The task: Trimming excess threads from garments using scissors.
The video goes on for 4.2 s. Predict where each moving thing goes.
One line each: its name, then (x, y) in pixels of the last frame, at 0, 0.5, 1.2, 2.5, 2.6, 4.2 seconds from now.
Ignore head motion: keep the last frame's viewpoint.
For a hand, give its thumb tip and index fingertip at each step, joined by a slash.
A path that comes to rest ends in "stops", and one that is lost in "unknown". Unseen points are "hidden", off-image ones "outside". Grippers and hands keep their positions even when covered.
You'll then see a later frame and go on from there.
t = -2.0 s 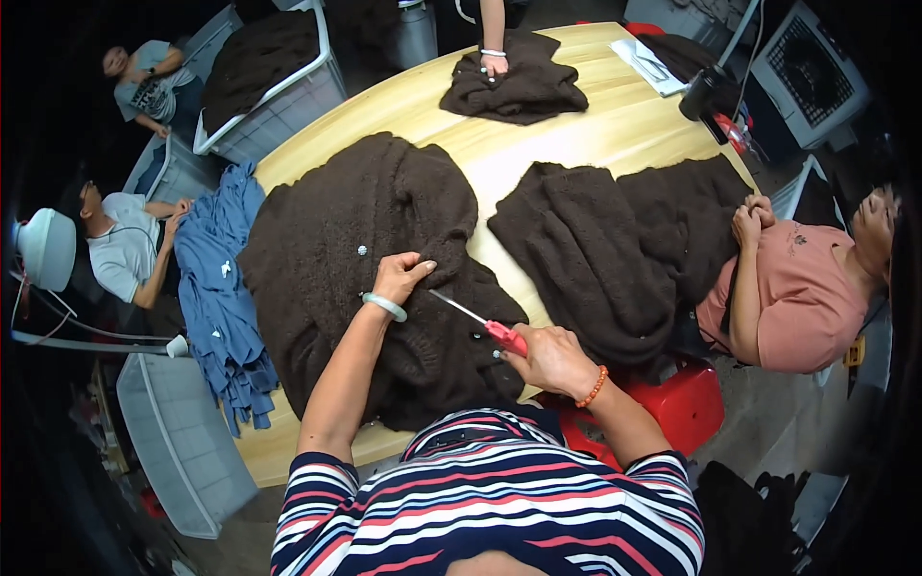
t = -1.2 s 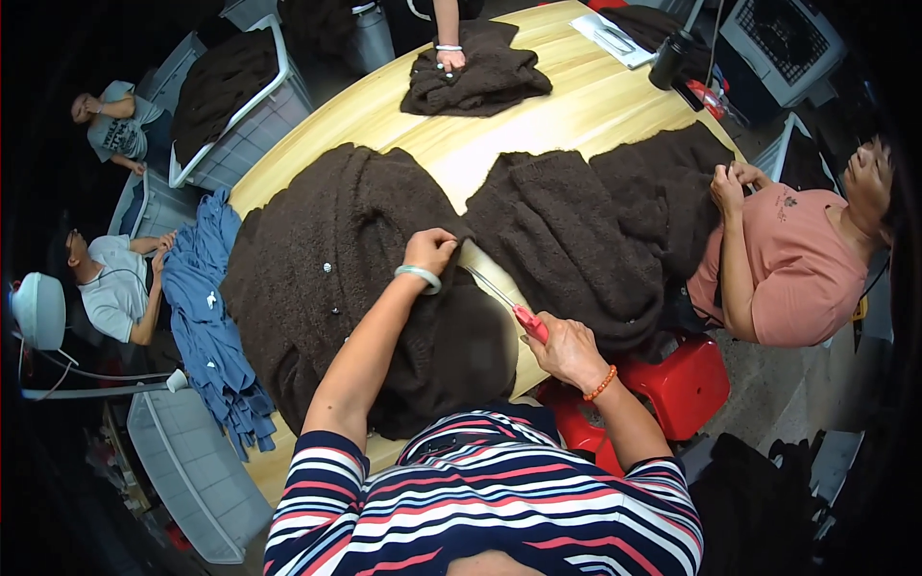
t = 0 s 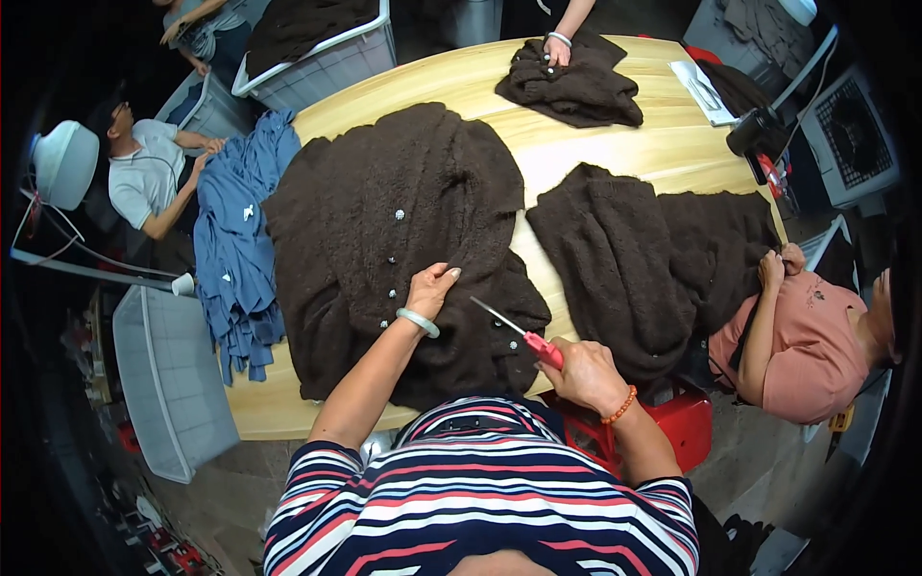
red-handled tool with thin metal tip: (530, 340) (505, 360) (479, 369) (644, 302) (637, 302) (573, 320)
dark brown knit cardigan: (418, 238) (414, 238) (410, 235) (625, 241) stops
dark brown knit cardigan: (507, 324) (507, 324) (507, 324) (414, 265) (414, 266) (386, 260)
left hand: (457, 271)/(460, 270) (426, 302)/(429, 297) (384, 314)/(377, 302) (484, 314)/(482, 281) (479, 310)/(479, 285) (240, 222)/(234, 211)
right hand: (541, 366)/(555, 356) (522, 389)/(535, 378) (500, 385)/(508, 374) (641, 321)/(651, 305) (632, 323)/(643, 303) (583, 343)/(585, 321)

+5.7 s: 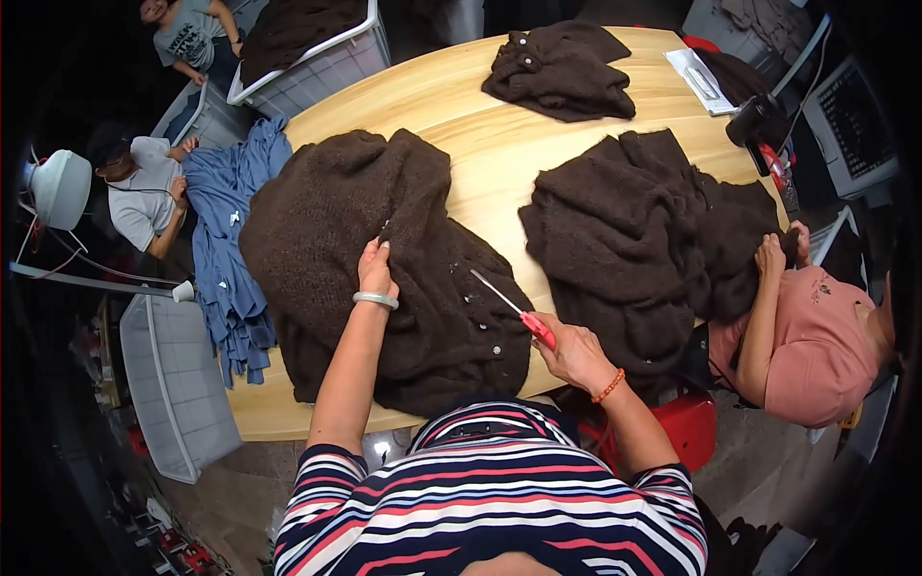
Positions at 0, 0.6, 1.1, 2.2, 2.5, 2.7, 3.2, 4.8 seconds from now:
red-handled tool with thin metal tip: (529, 320) (535, 322) (537, 329) (546, 354) (548, 349) (544, 342) (543, 336) (550, 325)
left hand: (386, 238)/(391, 230) (463, 308)/(471, 284) (475, 294)/(458, 261) (475, 338)/(475, 299) (430, 331)/(430, 290) (370, 300)/(377, 274) (397, 299)/(409, 276) (493, 262)/(491, 265)
right hand: (539, 343)/(539, 316) (549, 344)/(547, 322) (548, 351)/(547, 329) (558, 374)/(561, 364) (559, 368)/(561, 357) (556, 360)/(558, 350) (553, 354)/(558, 344) (556, 347)/(565, 339)

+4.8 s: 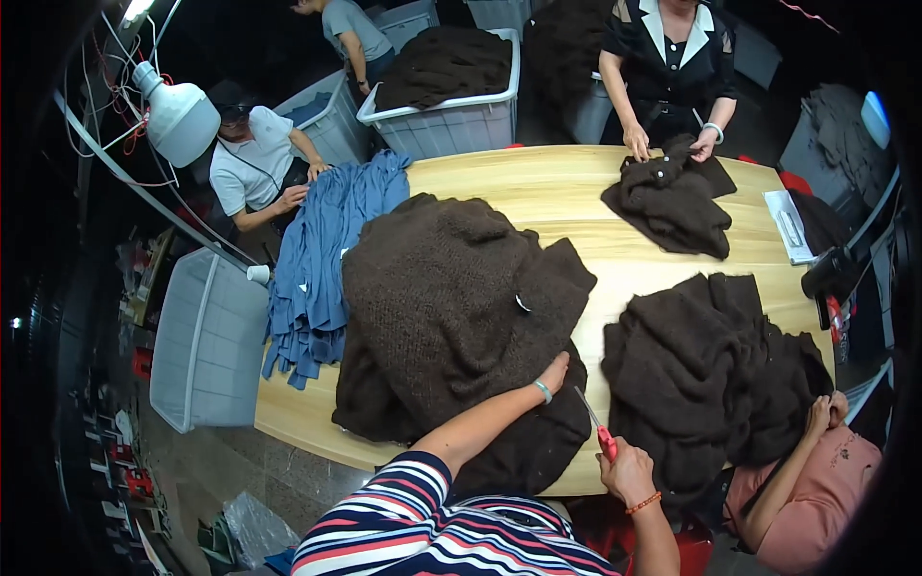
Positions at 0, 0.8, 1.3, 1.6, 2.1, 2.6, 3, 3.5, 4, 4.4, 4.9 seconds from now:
red-handled tool with thin metal tip: (604, 435) (581, 448) (598, 448) (584, 458) (576, 463) (589, 463) (609, 450) (609, 438) (592, 411) (577, 414) (588, 430)
dark brown knit cardigan: (468, 328) (480, 329) (481, 328) (483, 327) (481, 327) (482, 326) (484, 327) (482, 324) (485, 317) stops
left hand: (568, 362)/(565, 364) (550, 386)/(548, 382) (528, 407)/(532, 379) (531, 390)/(537, 379) (531, 387)/(539, 379) (544, 397)/(551, 385) (574, 384)/(571, 335) (569, 358)/(561, 330) (554, 355)/(551, 355) (550, 353)/(550, 356) (553, 367)/(558, 361)
right hand: (602, 456)/(612, 451) (586, 470)/(596, 467) (600, 468)/(608, 464) (588, 478)/(596, 476) (585, 485)/(592, 480) (601, 480)/(609, 481) (611, 469)/(619, 469) (611, 458)/(619, 455) (595, 436)/(603, 436) (582, 440)/(593, 439) (587, 453)/(598, 455)

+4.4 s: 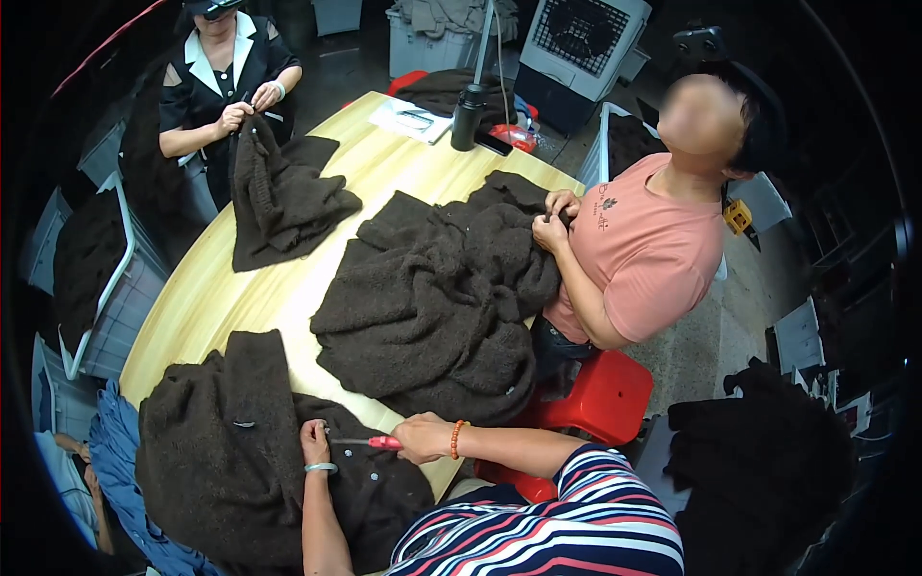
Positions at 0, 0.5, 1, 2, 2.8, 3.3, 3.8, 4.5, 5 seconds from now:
red-handled tool with thin metal tip: (376, 442) (396, 442) (415, 442) (187, 493) (415, 349) (408, 461) (407, 458) (403, 470) (397, 423)
dark brown knit cardigan: (252, 454) (251, 456) (259, 470) (240, 491) (282, 443) (294, 437) (293, 441) (291, 433) (289, 428)
left hand: (319, 422)/(323, 422) (331, 429)/(328, 422) (368, 460)/(349, 440) (349, 493)/(336, 487) (397, 518)/(383, 502) (342, 448)/(333, 442) (344, 468)/(335, 453) (348, 451)/(345, 450) (342, 410)/(342, 410)
right hand: (402, 451)/(409, 439) (417, 454)/(427, 442) (429, 456)/(429, 444) (213, 496)/(200, 477) (419, 373)/(433, 370) (427, 471)/(432, 459) (422, 472)/(427, 457) (427, 482)/(428, 468) (412, 440)/(420, 427)

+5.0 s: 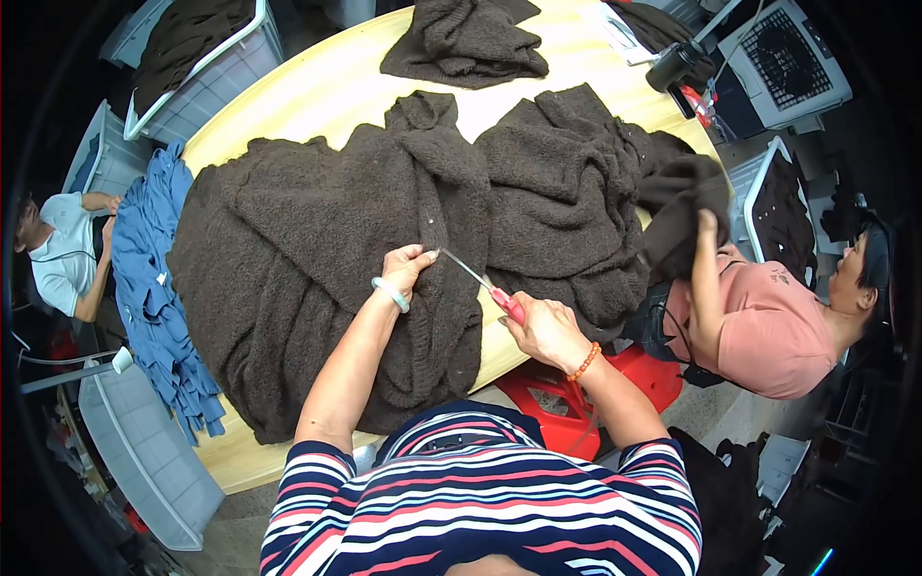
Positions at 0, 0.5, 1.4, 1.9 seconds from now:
red-handled tool with thin metal tip: (498, 295) (487, 300) (491, 261) (452, 273)
dark brown knit cardigan: (367, 248) (366, 242) (362, 242) (345, 235)
left hand: (435, 254)/(435, 254) (428, 261)/(429, 258) (421, 226)/(417, 220) (404, 231)/(400, 225)
right hand: (506, 320)/(518, 310) (502, 323)/(512, 313) (504, 282)/(514, 275) (474, 304)/(481, 292)

